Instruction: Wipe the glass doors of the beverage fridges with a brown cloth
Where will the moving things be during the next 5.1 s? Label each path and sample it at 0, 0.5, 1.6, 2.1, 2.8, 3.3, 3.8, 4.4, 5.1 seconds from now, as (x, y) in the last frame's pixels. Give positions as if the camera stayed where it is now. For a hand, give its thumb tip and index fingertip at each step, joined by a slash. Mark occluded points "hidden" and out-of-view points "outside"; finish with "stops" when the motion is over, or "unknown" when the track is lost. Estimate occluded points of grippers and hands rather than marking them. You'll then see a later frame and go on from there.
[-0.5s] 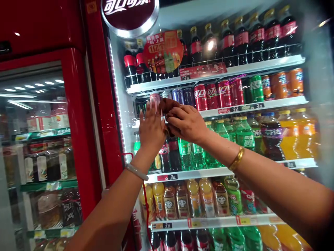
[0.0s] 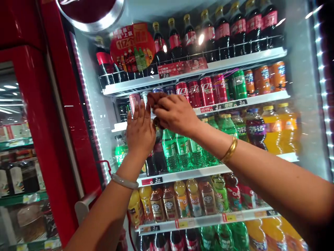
brown cloth: (156, 104) (183, 92) (227, 97) (226, 91) (242, 70) (256, 67) (281, 79) (281, 90) (333, 73)
left hand: (153, 121)/(151, 103) (172, 111)/(166, 92) (214, 100)/(210, 80) (215, 99)/(210, 81) (215, 100)/(211, 81) (220, 100)/(213, 80) (254, 87)/(250, 65) (269, 93)/(269, 71) (309, 92)/(306, 72)
right hand: (162, 117)/(160, 114) (184, 111)/(179, 109) (229, 108)/(224, 106) (228, 112)/(221, 107) (236, 83)/(235, 70) (247, 81)/(249, 63) (274, 80)/(276, 71) (283, 88)/(280, 82) (328, 78)/(328, 69)

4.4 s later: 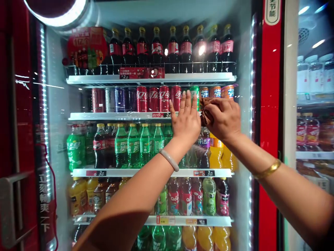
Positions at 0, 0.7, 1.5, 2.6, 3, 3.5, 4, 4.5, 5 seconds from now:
brown cloth: (206, 112) (249, 105) (248, 119) (236, 161) (229, 148) (216, 152) (196, 155) (182, 158) (177, 156)
left hand: (194, 112)/(196, 93) (226, 118)/(227, 100) (231, 135)/(232, 117) (215, 157)/(217, 139) (193, 157)/(196, 140) (189, 162)/(190, 144) (172, 160)/(173, 142) (160, 159)/(159, 142) (150, 161)/(149, 145)
right hand: (207, 110)/(206, 104) (244, 109)/(245, 101) (243, 124)/(246, 117) (231, 156)/(235, 152) (221, 150)/(226, 144) (209, 153)/(213, 146) (193, 156)/(194, 150) (180, 159)/(178, 152) (175, 156)/(174, 151)

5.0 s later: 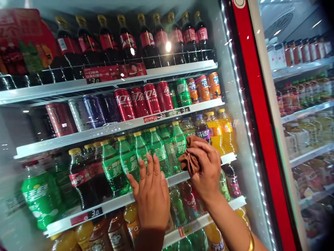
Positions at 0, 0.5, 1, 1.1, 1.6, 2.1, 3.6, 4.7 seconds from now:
brown cloth: (191, 158) (183, 166) (168, 176) (159, 199) (153, 199) (144, 205) (118, 227) (102, 226)
left hand: (160, 174)/(156, 156) (154, 181)/(153, 163) (144, 190)/(141, 173) (142, 192)/(140, 174) (136, 198)/(132, 181) (131, 203)/(126, 186) (105, 232)/(103, 207) (87, 249)/(83, 220)
right hand: (188, 159)/(186, 153) (180, 168)/(179, 162) (165, 177)/(163, 172) (161, 190)/(157, 185) (157, 191)/(153, 185) (146, 207)/(141, 202) (122, 229)/(114, 226) (100, 231)/(99, 225)

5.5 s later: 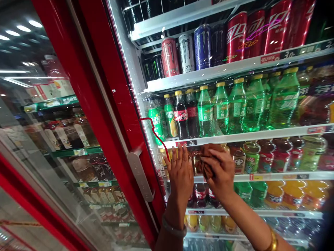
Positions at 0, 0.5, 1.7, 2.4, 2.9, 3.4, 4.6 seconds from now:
brown cloth: (207, 160) (205, 169) (203, 161) (210, 177) (220, 172) (217, 175) (225, 178)
left hand: (186, 162)/(185, 146) (184, 172)/(183, 157) unknown
right hand: (205, 162)/(202, 158) (203, 169)/(200, 165) (201, 178)/(200, 172) (204, 178)/(204, 177) (218, 172)/(217, 173) (212, 177)/(210, 177) (223, 183)/(220, 182)

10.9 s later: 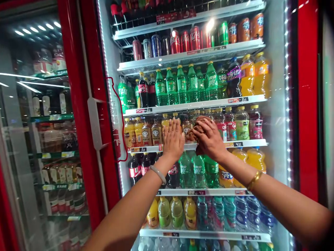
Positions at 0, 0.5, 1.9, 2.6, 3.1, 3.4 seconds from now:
brown cloth: (199, 134) (204, 134) (210, 139) (231, 133) (240, 131) (230, 141)
left hand: (182, 135)/(178, 120) (196, 142)/(192, 127) (197, 142)/(195, 127) (218, 142)/(214, 126) (219, 144)/(218, 129) (219, 144)/(218, 129)
right hand: (197, 137)/(191, 131) (198, 143)/(197, 135) (211, 134)/(210, 134) (227, 136)/(226, 135) (236, 133)/(236, 128) (228, 140)/(226, 137)

